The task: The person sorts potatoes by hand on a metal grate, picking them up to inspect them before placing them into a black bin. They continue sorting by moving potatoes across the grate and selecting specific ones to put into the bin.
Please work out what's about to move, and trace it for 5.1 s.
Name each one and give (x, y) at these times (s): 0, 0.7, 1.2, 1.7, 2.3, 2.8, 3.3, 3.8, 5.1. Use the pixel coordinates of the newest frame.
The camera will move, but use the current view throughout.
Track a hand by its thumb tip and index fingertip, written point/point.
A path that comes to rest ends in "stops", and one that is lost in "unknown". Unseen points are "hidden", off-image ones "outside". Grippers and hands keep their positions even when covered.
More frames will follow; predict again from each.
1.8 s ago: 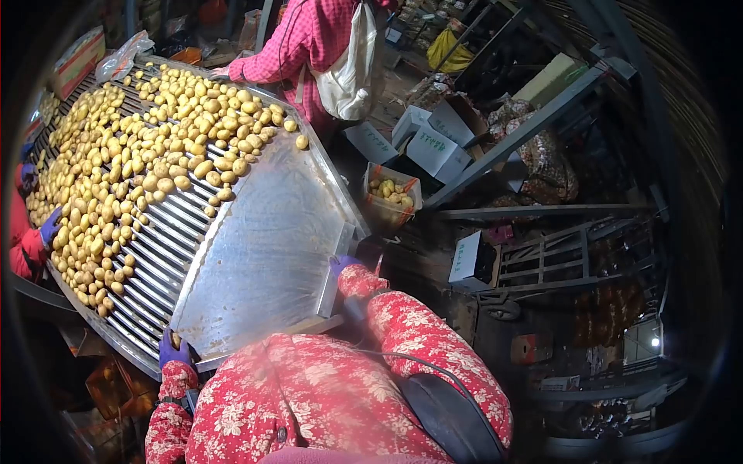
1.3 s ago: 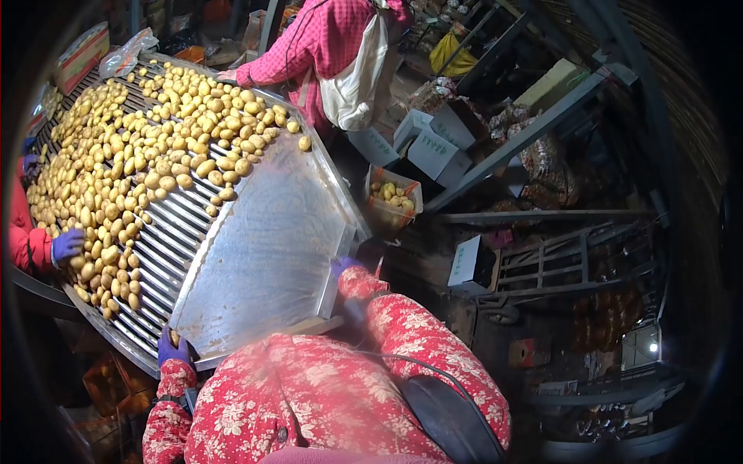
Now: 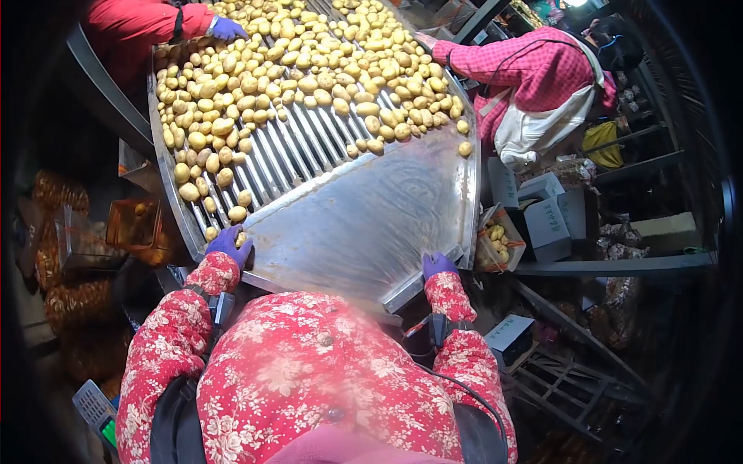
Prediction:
left hand: (249, 243)/(238, 228) (247, 241)/(236, 224) (248, 239)/(237, 223) (249, 237)/(238, 221) (248, 241)/(236, 224) (248, 232)/(239, 217) (248, 232)/(239, 219) (247, 233)/(238, 217) (241, 230)/(233, 217)
right hand: (423, 255)/(428, 262) (452, 134)/(473, 134) (401, 116)/(407, 110) (449, 95)/(452, 88) (365, 105)/(368, 94) (422, 67)/(422, 65) (364, 62)/(363, 63) (329, 111)/(330, 108) (270, 65)/(271, 49)

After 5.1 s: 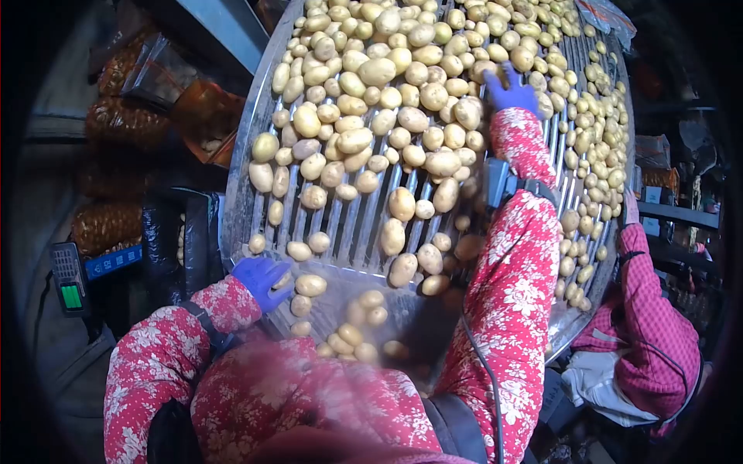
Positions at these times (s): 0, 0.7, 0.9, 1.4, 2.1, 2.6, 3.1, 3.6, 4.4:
handful of round potatoes: hidden hidden hidden hidden hidden hidden (444, 332) (268, 320) (262, 288)
left hand: (288, 288)/(289, 264) (285, 292)/(288, 266) (285, 291)/(289, 264) (284, 292)/(285, 266) (283, 290)/(286, 267) (286, 289)/(285, 269) (286, 290)/(287, 265) (251, 282)/(292, 288) (251, 241)/(297, 267)
right hand: (479, 91)/(496, 67) (421, 92)/(437, 73) (336, 75)/(356, 44) (337, 238)/(344, 202) (451, 132)/(453, 122) (462, 87)/(472, 70) (475, 333)/(463, 292) (307, 299)/(309, 268) (342, 155)/(350, 123)

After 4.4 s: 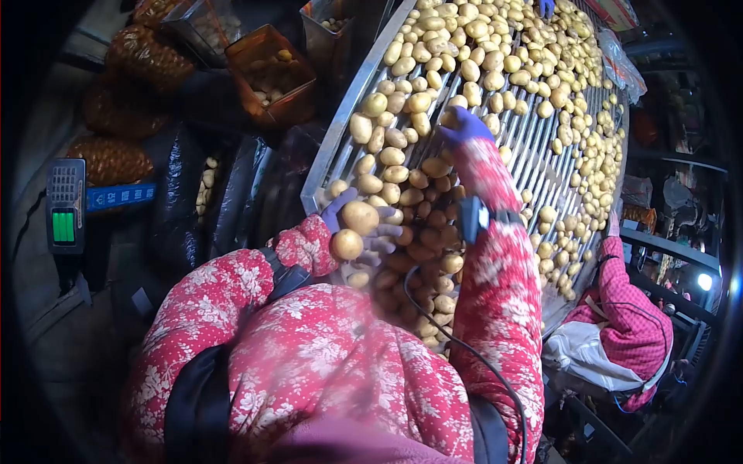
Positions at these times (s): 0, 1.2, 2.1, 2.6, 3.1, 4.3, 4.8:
handful of round potatoes: (353, 230) (297, 219) (260, 129) hidden hidden hidden hidden
left hand: (352, 183)/(397, 214) (249, 206)/(297, 206) (221, 130)/(253, 126) (372, 221)/(383, 202) (432, 242)/(442, 233) (377, 296)/(401, 284) (396, 278)/(407, 293)
right hand: (442, 132)/(450, 110) (297, 268)/(310, 229) (336, 279)/(339, 251) (375, 316)/(378, 299) (386, 335)/(389, 321) (440, 339)/(448, 335) (450, 294)/(451, 282)

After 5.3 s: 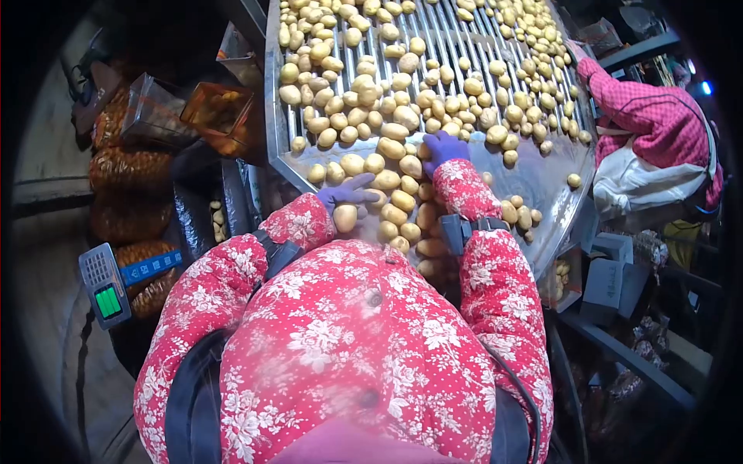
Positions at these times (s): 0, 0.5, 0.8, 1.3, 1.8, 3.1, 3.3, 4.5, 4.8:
handful of oval potatoes: (345, 217) (341, 202) (321, 185) (340, 194) (340, 194) (349, 196) (350, 189) (198, 106) hidden
left hand: (360, 205)/(376, 183) (338, 174)/(367, 181) (316, 156)/(352, 161) (346, 166)/(369, 169) (347, 164)/(370, 171) (353, 164)/(378, 166) (350, 164)/(367, 165) (186, 104)/(195, 97) (249, 122)/(258, 121)
right hand: (427, 162)/(425, 139) (398, 121)/(409, 104) (412, 143)/(426, 137) (449, 254)/(454, 242) (517, 207)/(502, 198) (455, 207)/(458, 186) (422, 178)/(423, 162) (385, 195)/(384, 185) (416, 253)/(414, 247)

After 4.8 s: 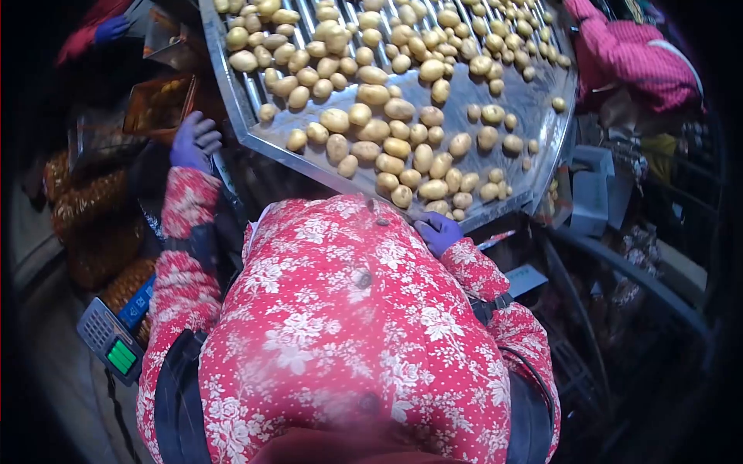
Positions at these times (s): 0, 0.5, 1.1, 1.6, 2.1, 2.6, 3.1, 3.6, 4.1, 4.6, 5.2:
handful of oblong potatoes: hidden hidden (314, 185) (292, 176) (280, 174) (242, 160) (265, 137) (262, 146) (248, 148) (145, 139) hidden
large round yellow potato: (237, 38) (237, 38) (237, 38) (237, 38) (237, 38) (237, 38) (237, 38) (237, 38) (243, 51) (283, 91) (278, 99)
left hand: (188, 119)/(200, 114) (302, 127)/(318, 131) (331, 167)/(346, 159) (287, 151)/(319, 145) (270, 145)/(297, 143) (241, 108)/(259, 101) (244, 96)/(282, 82) (245, 110)/(283, 103) (223, 114)/(261, 98) (135, 137)/(158, 107) (130, 114)/(152, 91)
right hand: (416, 225)/(412, 217) (416, 206)/(427, 181) (387, 157)/(405, 130) (354, 139)/(350, 115) (329, 136)/(306, 107) (306, 52)/(311, 14) (327, 43)/(320, 23) (294, 90)/(292, 84) (226, 62)/(227, 21) (269, 70)/(259, 71) (269, 107)/(268, 73)

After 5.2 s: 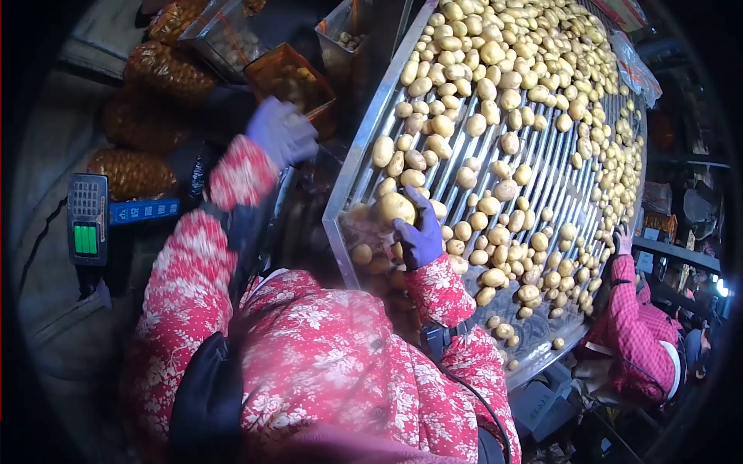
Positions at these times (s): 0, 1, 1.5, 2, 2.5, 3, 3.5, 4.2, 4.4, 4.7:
large round yellow potato: (396, 210) (381, 152) (384, 150) (384, 149) (360, 175) (335, 204) (309, 235) (210, 191) (208, 180) (196, 177)
handful of pale potatoes: hidden hidden hidden (511, 101) (504, 165) (400, 264) (288, 251) (217, 213) (217, 202) hidden
left hand: (287, 99)/(317, 99) (384, 144)/(356, 110) (387, 147)/(356, 111) (389, 147)/(357, 110) (392, 146)/(355, 109) (398, 224)/(430, 231) (286, 211)/(321, 213) (194, 197)/(213, 187) (193, 189)/(211, 179) (187, 176)/(209, 168)
right hand: (394, 224)/(409, 191) (487, 172)/(496, 158) (510, 92)/(526, 89) (501, 102)/(509, 90) (533, 156)/(503, 138) (448, 258)/(437, 232) (417, 276)/(401, 266) (396, 280)/(394, 268) (392, 284)/(386, 274) (401, 276)/(396, 263)

